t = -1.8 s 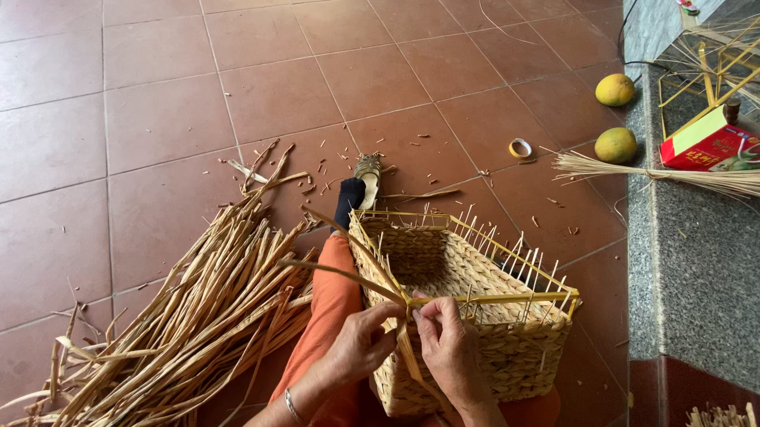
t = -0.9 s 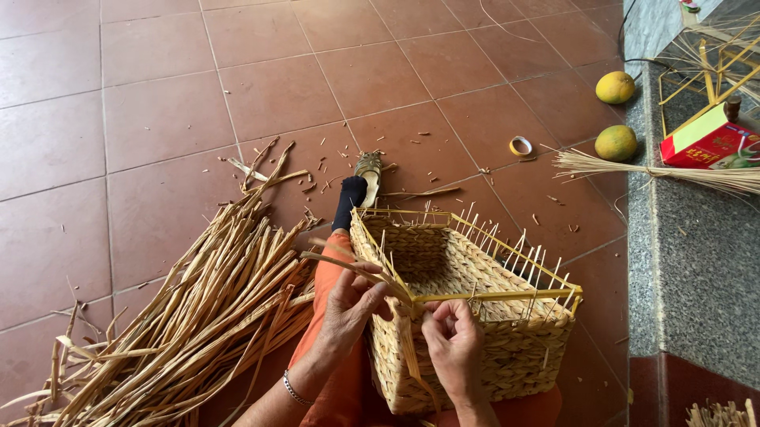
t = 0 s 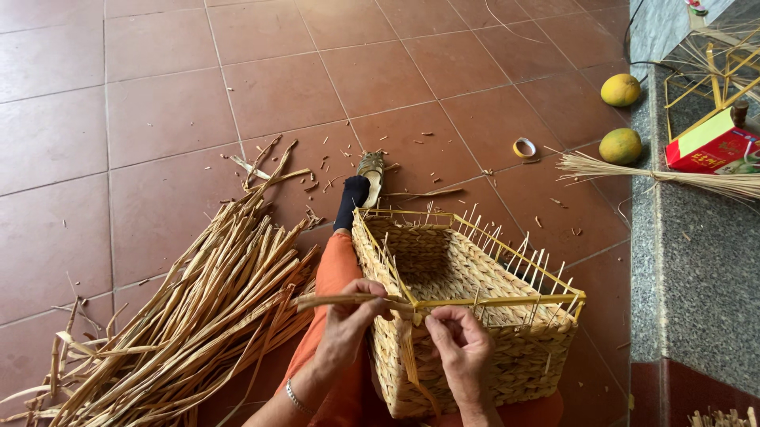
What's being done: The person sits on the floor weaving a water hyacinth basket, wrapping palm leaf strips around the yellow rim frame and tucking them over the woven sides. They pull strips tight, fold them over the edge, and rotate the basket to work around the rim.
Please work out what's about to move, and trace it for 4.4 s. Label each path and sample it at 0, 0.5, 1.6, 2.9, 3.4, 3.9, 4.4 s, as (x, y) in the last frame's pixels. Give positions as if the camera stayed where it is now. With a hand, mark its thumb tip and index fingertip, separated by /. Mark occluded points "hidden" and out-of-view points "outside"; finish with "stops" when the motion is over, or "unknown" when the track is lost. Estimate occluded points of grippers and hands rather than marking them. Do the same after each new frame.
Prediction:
bunch of short weaving strips: (354, 300) (369, 316) (414, 305) (514, 343) (500, 341) (497, 337) (478, 330)
long dried water hyacinth strip: hidden hidden hidden (275, 301) (436, 397) (474, 333) (460, 325)
left hand: (382, 297)/(383, 291) (402, 312)/(404, 304) (364, 312)/(348, 272) (280, 317)/(279, 307) (407, 405)/(411, 393) (409, 313)/(411, 316) (403, 305)/(411, 317)
right hand: (432, 319)/(434, 317) (428, 319)/(430, 307) (460, 321)/(457, 319) (575, 352)/(554, 335) (475, 382)/(461, 372) (471, 338)/(479, 331) (434, 325)/(438, 319)

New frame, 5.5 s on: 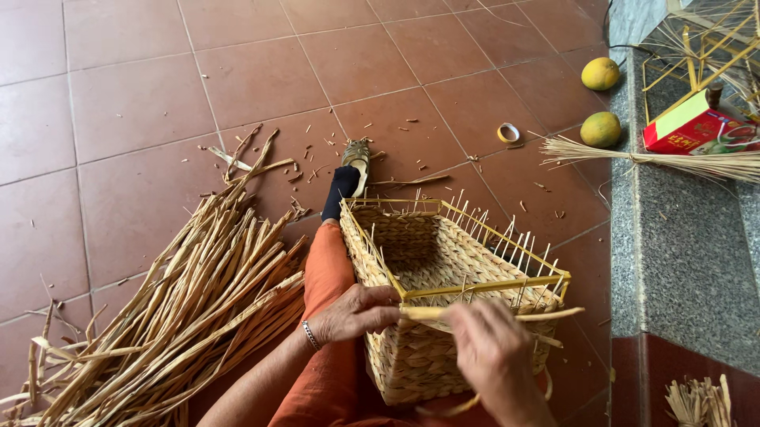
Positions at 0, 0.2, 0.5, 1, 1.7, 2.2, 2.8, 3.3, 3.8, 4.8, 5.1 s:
woven basket with yellow rim frame: (449, 297) (448, 297) (440, 293) (429, 285) (429, 286) stops
bunch of short weaving strips: (475, 320) (448, 324) (408, 317) (398, 333) (402, 343) (404, 340) (422, 346) (422, 329) (425, 327) (435, 327) (445, 332)
long dried water hyacinth strip: (493, 316) (487, 342) (444, 358) (432, 340) (427, 318) (440, 362) (455, 316) (469, 320) (474, 351) (488, 330) (519, 337)
left hand: (394, 310)/(400, 313) (401, 311)/(403, 312) (368, 297)/(366, 302) (362, 300)/(359, 295) (378, 315)/(372, 304) (363, 312)/(366, 303) (373, 303)/(378, 278) (386, 313)/(407, 288) (401, 329)/(398, 307) (399, 287)/(391, 278) (400, 285)/(403, 272)
right hand: (450, 313)/(455, 313) (460, 313)/(466, 309) (425, 320)/(424, 324) (418, 317)/(417, 316) (419, 293)/(418, 291) (410, 305)/(423, 310) (481, 335)/(498, 325) (422, 341)/(425, 322) (414, 310)/(413, 307) (469, 330)/(470, 330) (539, 356)/(553, 356)

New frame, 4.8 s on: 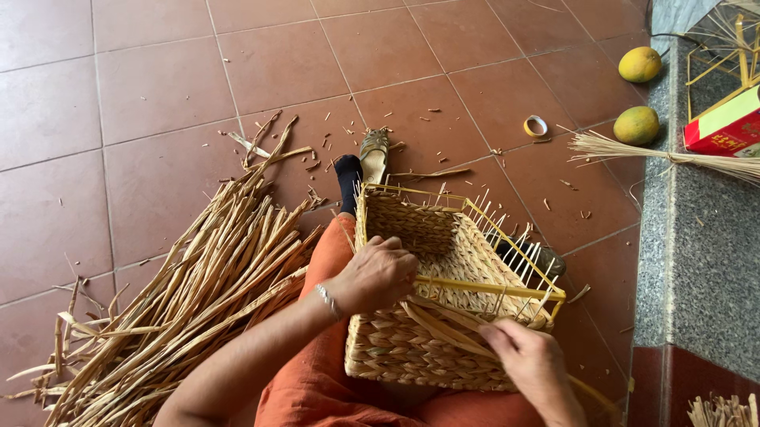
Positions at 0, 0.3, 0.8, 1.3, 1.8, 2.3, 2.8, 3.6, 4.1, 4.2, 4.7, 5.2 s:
bunch of short weaving strips: (449, 330) (459, 334) (465, 331) (458, 326) (455, 327) (456, 349) (447, 295) (429, 292) (384, 317) (391, 307) (411, 290) (408, 247)
long dried water hyacinth strip: (505, 336) (536, 343) (564, 357) (557, 349) (567, 356) (533, 340) (531, 337) (552, 343) stops
left hand: (414, 286)/(406, 277) (415, 284)/(418, 271) (420, 286)/(425, 275) (426, 288)/(427, 279) (422, 287)/(428, 278) (426, 286)/(433, 279) (430, 291)/(433, 281) (424, 299)/(436, 298) (415, 267)/(412, 273) (421, 257)/(418, 260) (417, 262)/(434, 268) (435, 266)/(405, 281)
right hand: (484, 334)/(485, 333) (556, 364)/(572, 365) (473, 357)/(460, 340) (481, 340)/(474, 343) (479, 346)/(475, 343) (462, 366)/(476, 360) (441, 299)/(457, 289) (416, 319)/(432, 292) (457, 312)/(467, 305) (443, 314)/(450, 301) (433, 322)/(435, 297) (428, 322)/(432, 300)

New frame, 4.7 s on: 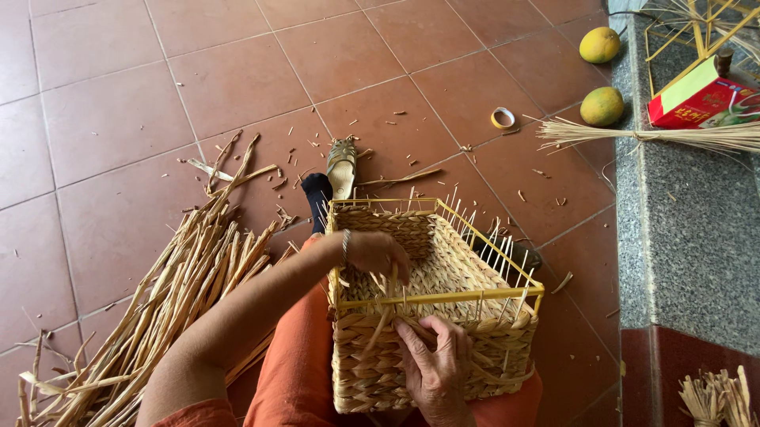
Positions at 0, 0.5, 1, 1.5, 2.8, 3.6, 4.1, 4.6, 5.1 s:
bunch of short weaving strips: (386, 306) (376, 263) (431, 284) (419, 307) (428, 333) (449, 347) (452, 337) (451, 324) (430, 315)
long dried water hyacinth strip: (501, 380) (501, 380) (501, 380) (501, 380) (507, 403) (471, 408) (490, 360) (500, 321) (606, 351)
left hand: (390, 275)/(408, 280) (404, 281)/(378, 299) (425, 299)/(423, 298) (430, 299)/(431, 295) (398, 321)/(404, 311) (401, 350)/(408, 330) (393, 349)/(399, 338) (395, 354)/(402, 343) (396, 362)/(403, 348)
right hand: (404, 343)/(400, 319) (399, 343)/(399, 321) (415, 338)/(412, 327) (446, 327)/(449, 316) (452, 331)/(457, 333) (424, 392)/(420, 360) (456, 348)/(437, 348) (438, 333)/(434, 330) (424, 320)/(429, 307)

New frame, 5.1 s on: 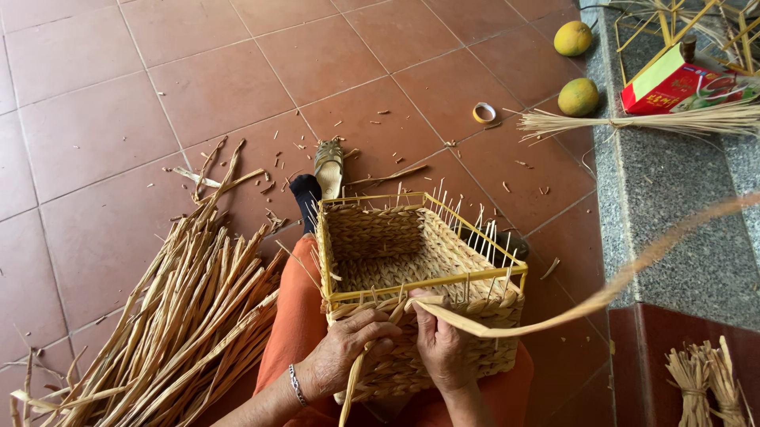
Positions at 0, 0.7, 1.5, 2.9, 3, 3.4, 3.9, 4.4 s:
bunch of short weaving strips: (422, 301) (431, 282) hidden hidden hidden hidden hidden hidden
long dried water hyacinth strip: (582, 311) (522, 224) (512, 256) (340, 249) (320, 251) (323, 252) (318, 257) (330, 264)
left hand: (391, 348)/(397, 334) (369, 333)/(385, 306) (406, 295)/(432, 286) (365, 279)/(362, 274) (361, 279)/(358, 275) (357, 285)/(359, 284) (352, 319)/(344, 307) (351, 292)/(346, 297)
right hand: (416, 306)/(420, 294) (420, 295)/(433, 300) (399, 310)/(416, 297) (408, 309)/(406, 296) (409, 307)/(408, 295) (407, 306)/(407, 294) (403, 305)/(401, 295) (402, 301)/(400, 292)

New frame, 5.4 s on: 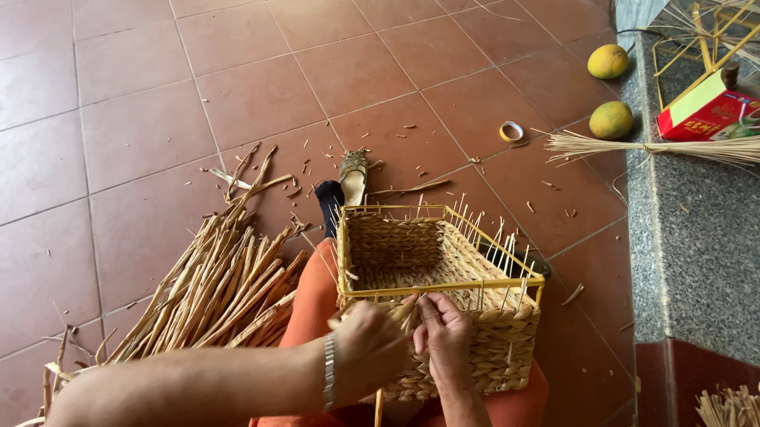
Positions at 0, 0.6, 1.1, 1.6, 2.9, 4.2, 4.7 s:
woven basket with yellow rim frame: (436, 300) (437, 301) (431, 301) (434, 302) (432, 302) (420, 288) (425, 295)
long dried water hyacinth strip: (386, 314) (351, 323) (368, 325) (307, 355) (311, 347) (318, 339) (296, 341)
pale dried water hyacinth strip: hidden hidden hidden hidden hidden (274, 278) (282, 313)
left hand: (374, 365)/(366, 360) (291, 366)/(289, 336) (384, 319)/(382, 293) (387, 315)/(387, 287) (371, 326)/(360, 326) (267, 292)/(267, 274) (384, 317)/(374, 307)
right hand: (423, 302)/(416, 301) (425, 308)/(421, 293) (414, 319)/(412, 297) (418, 309)/(413, 297) (400, 300)/(406, 298) (411, 304)/(414, 297) (407, 325)/(407, 318)

